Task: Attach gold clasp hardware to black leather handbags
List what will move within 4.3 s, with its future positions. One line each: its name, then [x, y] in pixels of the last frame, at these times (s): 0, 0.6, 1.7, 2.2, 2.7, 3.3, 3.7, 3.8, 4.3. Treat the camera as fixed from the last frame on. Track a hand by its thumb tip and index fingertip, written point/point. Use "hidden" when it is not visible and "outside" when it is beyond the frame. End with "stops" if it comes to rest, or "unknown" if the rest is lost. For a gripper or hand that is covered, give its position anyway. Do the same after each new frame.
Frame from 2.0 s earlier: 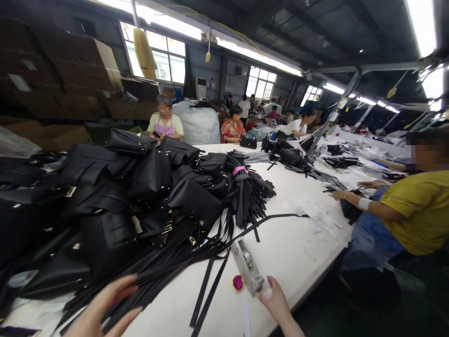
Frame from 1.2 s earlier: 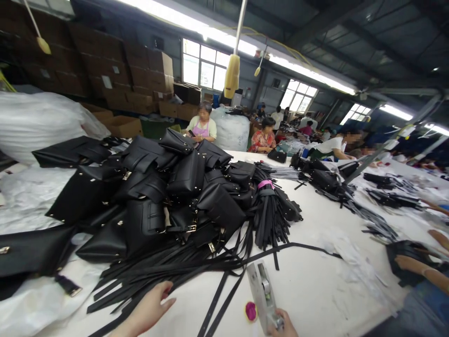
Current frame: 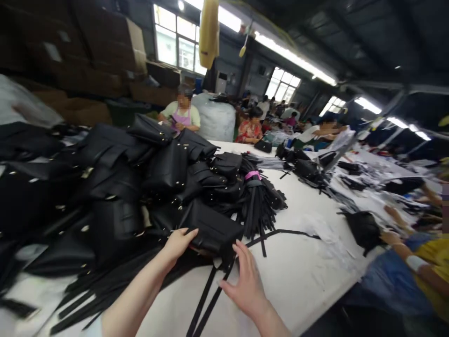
black leather handbag with gold clasp: [213, 231] [177, 326] outside [150, 335] [151, 326] [153, 332] outside [153, 332] [156, 332]
left hand: [200, 230]/[197, 239] [173, 296]/[172, 309] outside unknown
right hand: [226, 284]/[233, 251] [190, 292]/[191, 288] outside unknown

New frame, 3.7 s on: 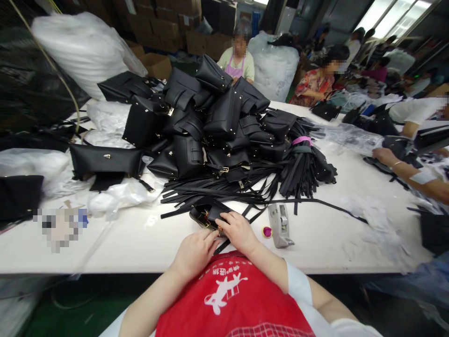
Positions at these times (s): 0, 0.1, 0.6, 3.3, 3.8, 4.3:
clear plastic bag: [353, 140] [353, 140] [353, 140] [390, 262] [365, 227] hidden
left hand: [218, 241]/[218, 236] [214, 241]/[217, 233] [207, 246]/[213, 234] [239, 212]/[231, 216] [226, 222]/[220, 223] [191, 225]/[187, 235]
right hand: [223, 228]/[217, 222] [222, 228]/[216, 221] [219, 227]/[214, 218] [332, 259]/[347, 267] [321, 217]/[321, 219] unknown

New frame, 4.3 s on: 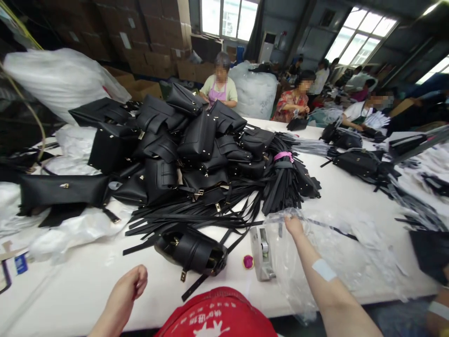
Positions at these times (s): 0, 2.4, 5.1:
clear plastic bag: hidden [109, 268] outside
left hand: [145, 269]/[140, 283] [175, 282]/[189, 259] outside/[15, 265]

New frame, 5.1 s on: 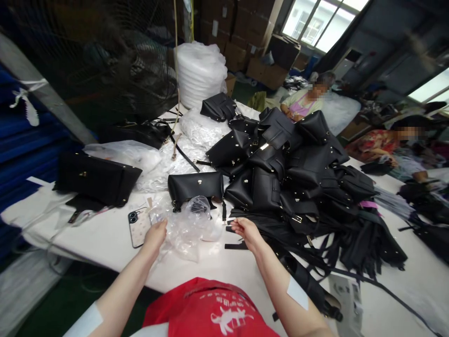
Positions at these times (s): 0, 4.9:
black leather handbag with gold clasp: [305, 286] [306, 297]
right hand: [239, 220]/[236, 222] [322, 311]/[321, 290]

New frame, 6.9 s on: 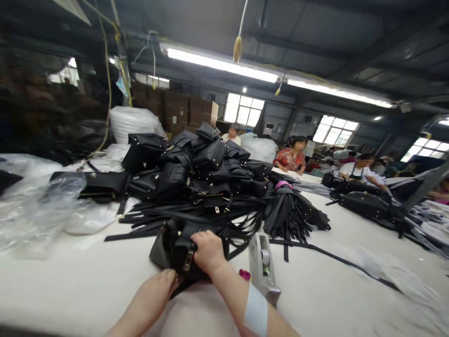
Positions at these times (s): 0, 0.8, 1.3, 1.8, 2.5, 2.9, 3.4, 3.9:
black leather handbag with gold clasp: [182, 251] [182, 246] [188, 250] [194, 254] [189, 256] [191, 254] [187, 253] [183, 252]
left hand: [175, 281]/[175, 288] [198, 261]/[194, 270] unknown
right hand: [196, 248]/[192, 243] [196, 243]/[194, 233] unknown

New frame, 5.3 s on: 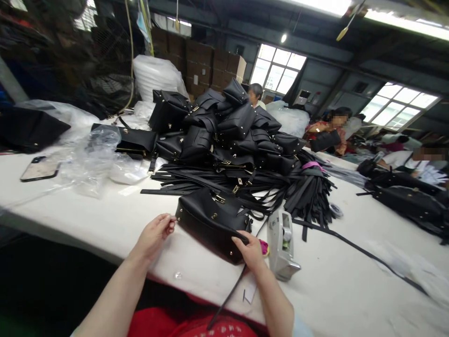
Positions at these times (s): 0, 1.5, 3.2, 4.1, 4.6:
black leather handbag with gold clasp: [213, 223] [206, 244] [194, 250] [205, 264] [213, 291]
right hand: [234, 238]/[233, 236] [230, 231]/[202, 248] [224, 235]/[206, 256] [230, 301]/[248, 295] [196, 275]/[199, 269]

